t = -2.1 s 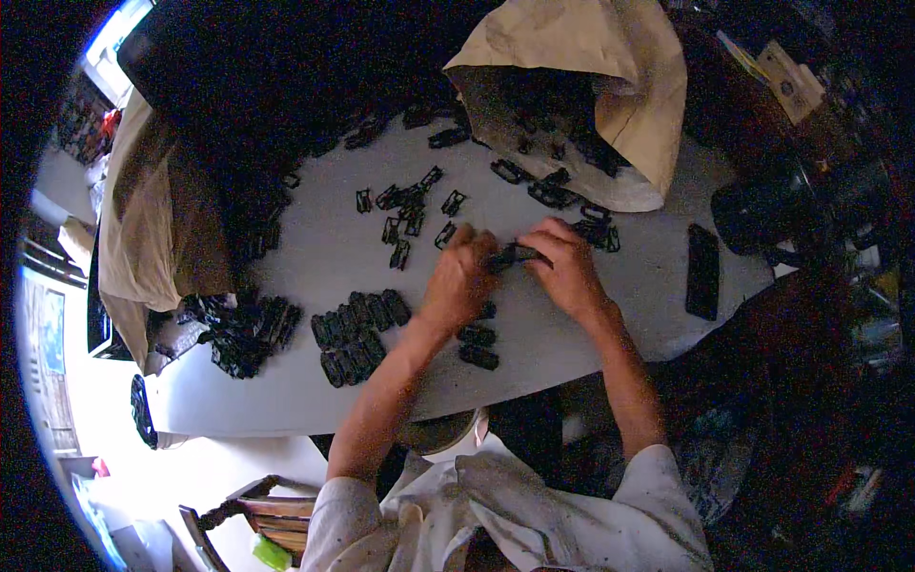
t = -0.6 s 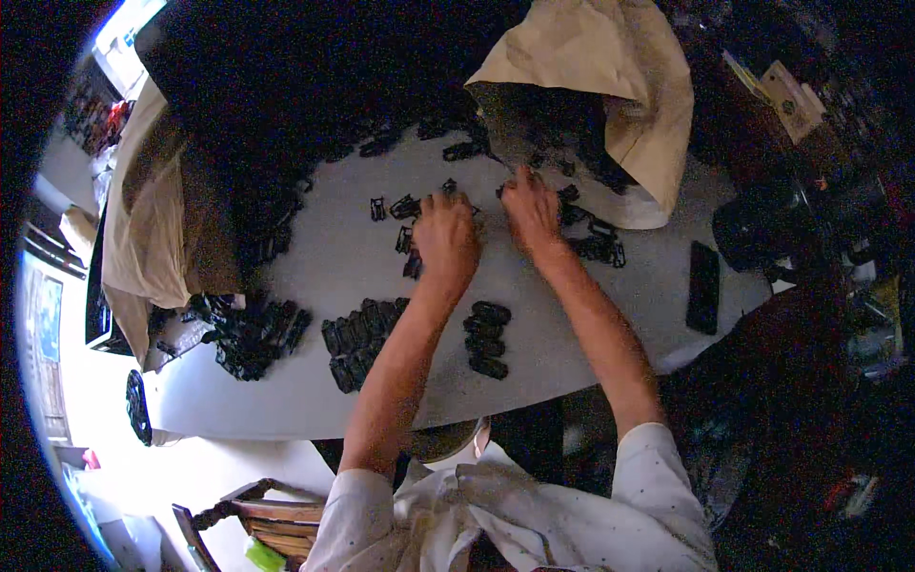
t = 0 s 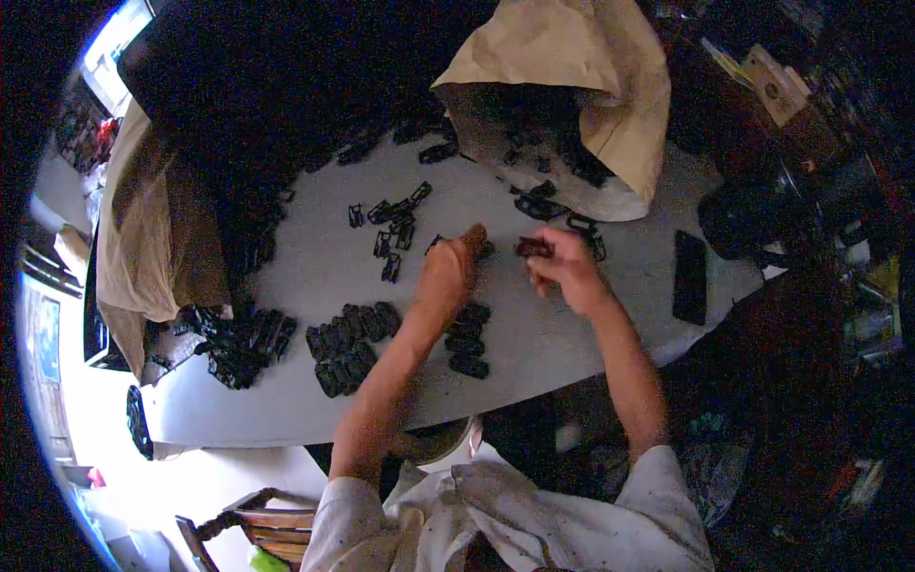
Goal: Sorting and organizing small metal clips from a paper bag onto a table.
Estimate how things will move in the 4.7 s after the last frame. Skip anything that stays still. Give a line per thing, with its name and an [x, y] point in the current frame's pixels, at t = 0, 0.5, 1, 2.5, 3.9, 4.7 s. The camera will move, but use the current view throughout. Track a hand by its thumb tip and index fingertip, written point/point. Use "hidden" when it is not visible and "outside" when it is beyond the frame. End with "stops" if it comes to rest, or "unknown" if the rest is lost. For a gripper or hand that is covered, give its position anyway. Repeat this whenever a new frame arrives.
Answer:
black oblong clip: [533, 247] [521, 255] [509, 263] [494, 269] [491, 304] [491, 304]
small metal clip frame: [483, 249] [482, 266] [484, 270] hidden hidden hidden
small metal clip frame: [438, 245] [438, 245] [438, 245] [438, 245] [466, 249] [480, 265]
left hand: [470, 253]/[478, 239] [472, 276]/[470, 255] [481, 274]/[477, 263] [477, 286]/[477, 262] [472, 262]/[475, 235] [470, 273]/[468, 250]
right hand: [531, 257]/[523, 238] [537, 278]/[532, 261] [511, 268]/[509, 248] [513, 271]/[503, 250] [536, 212]/[533, 202] [543, 233]/[536, 215]

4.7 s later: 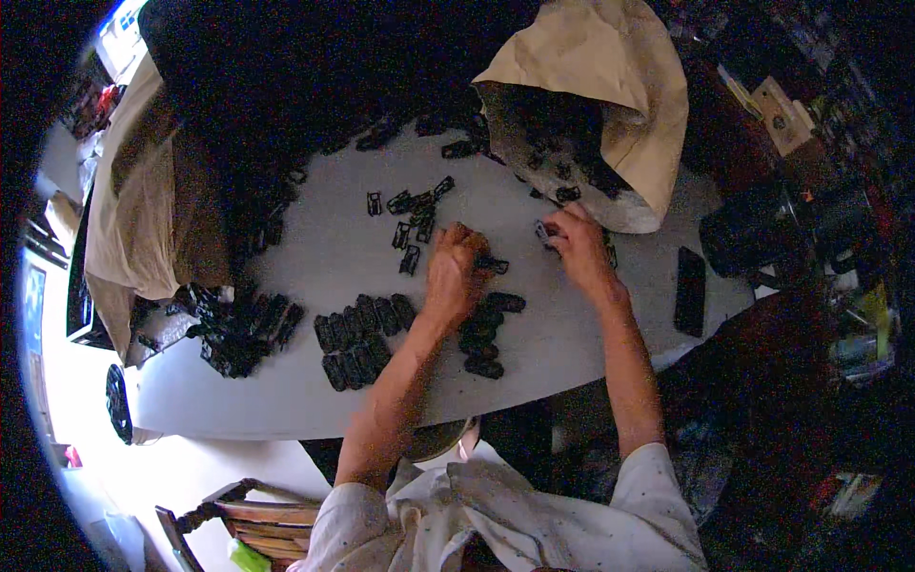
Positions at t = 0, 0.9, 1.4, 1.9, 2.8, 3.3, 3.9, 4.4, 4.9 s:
black oblong clip: [545, 233] [516, 220] [512, 258] [492, 268] [500, 292] stops
black oblong clip: hidden hidden hidden hidden hidden hidden hidden [567, 242] [559, 262]
small metal clip frame: hidden hidden hidden hidden hidden [497, 224] [480, 234] [484, 240] [504, 235]
left hand: [481, 272]/[481, 249] [484, 272]/[484, 246] [479, 275]/[478, 252] [471, 271]/[479, 251] [526, 232]/[526, 227] [488, 229]/[503, 211] [486, 236]/[490, 222] [487, 240]/[485, 236] [500, 234]/[499, 232]
right hand: [555, 238]/[550, 220] [514, 233]/[510, 211] [516, 267]/[512, 243] [517, 281]/[504, 266] [574, 237]/[574, 230] [553, 225]/[557, 215] [576, 233]/[573, 218] [570, 254]/[565, 229] [558, 274]/[557, 247]

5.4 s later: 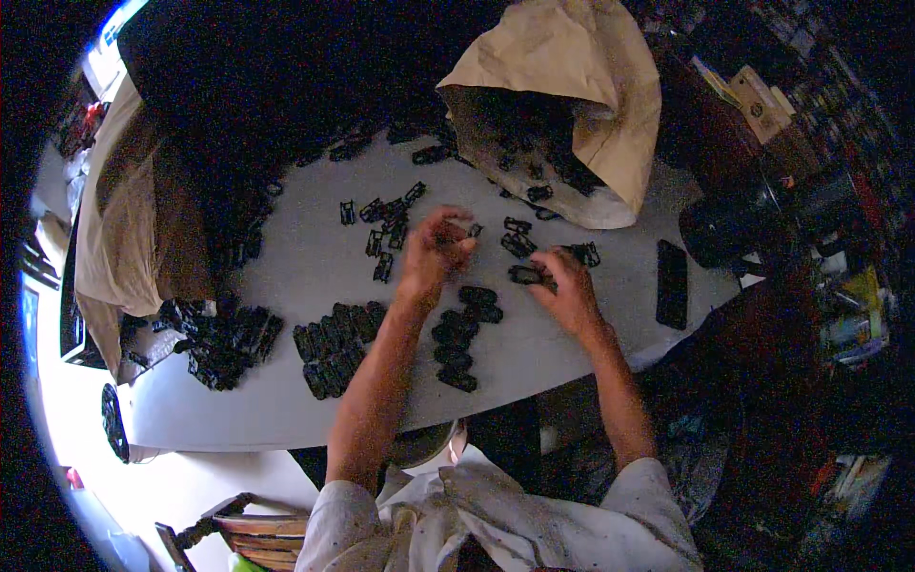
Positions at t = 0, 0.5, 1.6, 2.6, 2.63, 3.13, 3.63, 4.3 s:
black oblong clip: [528, 275] [525, 266] [483, 273] [468, 331] [466, 331] [446, 332] [444, 333] hidden
small metal clip frame: [470, 232] [478, 260] hidden hidden hidden hidden hidden hidden
left hand: [472, 241]/[467, 232] [472, 269]/[472, 241] [460, 377]/[464, 342] [390, 409]/[400, 380] [388, 409]/[398, 380] [363, 407]/[372, 377] [362, 393]/[365, 371] [490, 310]/[487, 295]
right hand: [534, 286]/[537, 261] [528, 275]/[532, 252] [491, 295]/[487, 261] [459, 354]/[478, 314] [457, 355]/[476, 314] [439, 359]/[455, 316] [439, 284]/[428, 264] [532, 236]/[531, 230]

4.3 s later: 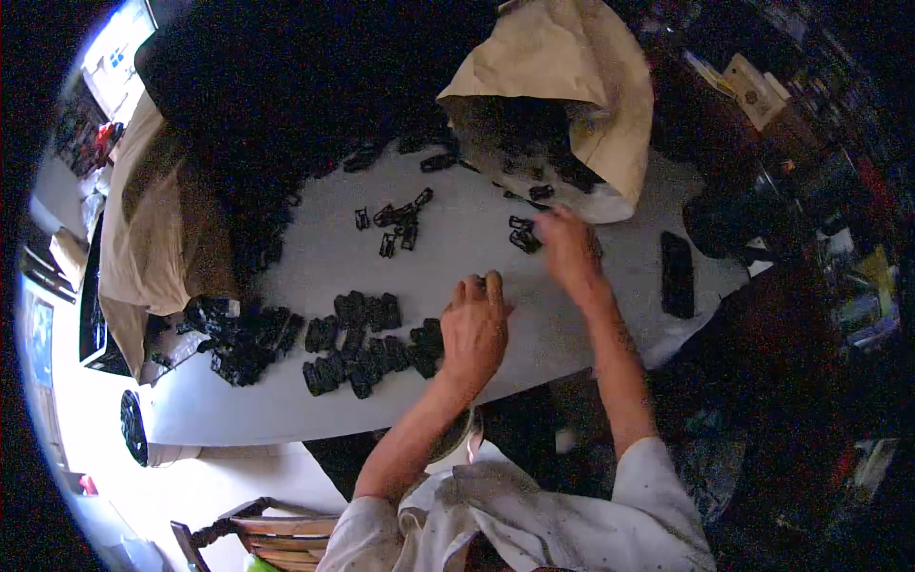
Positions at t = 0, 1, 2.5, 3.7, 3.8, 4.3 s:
left hand: [497, 305]/[494, 291] [505, 300]/[503, 294] [405, 240]/[405, 231] [484, 246]/[496, 221] [466, 239]/[479, 216] [484, 262]/[490, 236]
right hand: [535, 236]/[534, 230] [569, 288]/[569, 266] [542, 210]/[533, 188] [547, 282]/[550, 261] [556, 283]/[558, 263] [549, 286]/[545, 260]

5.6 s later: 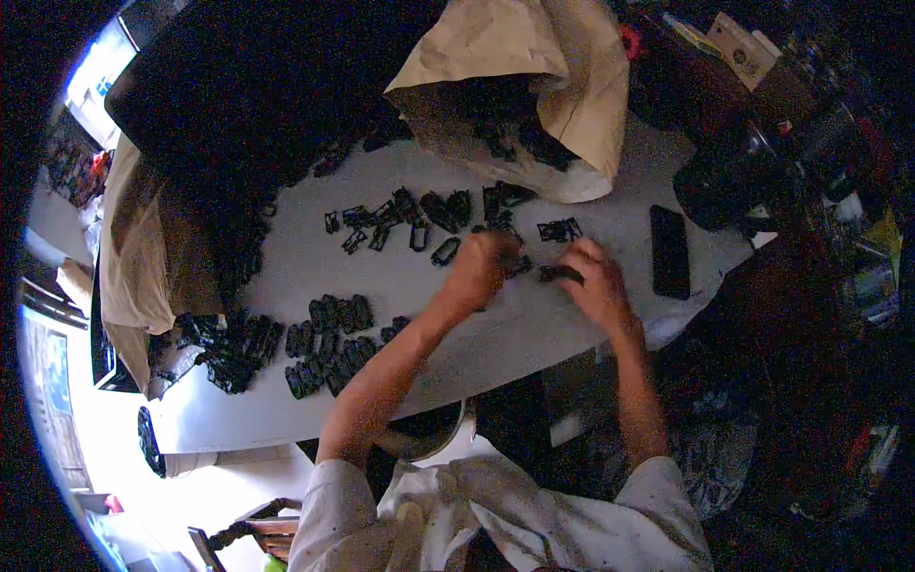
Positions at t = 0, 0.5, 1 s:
left hand: [505, 264]/[511, 253] [458, 280]/[463, 253] [466, 325]/[477, 314]
right hand: [558, 281]/[562, 261] [515, 269]/[509, 245] [501, 242]/[485, 231]

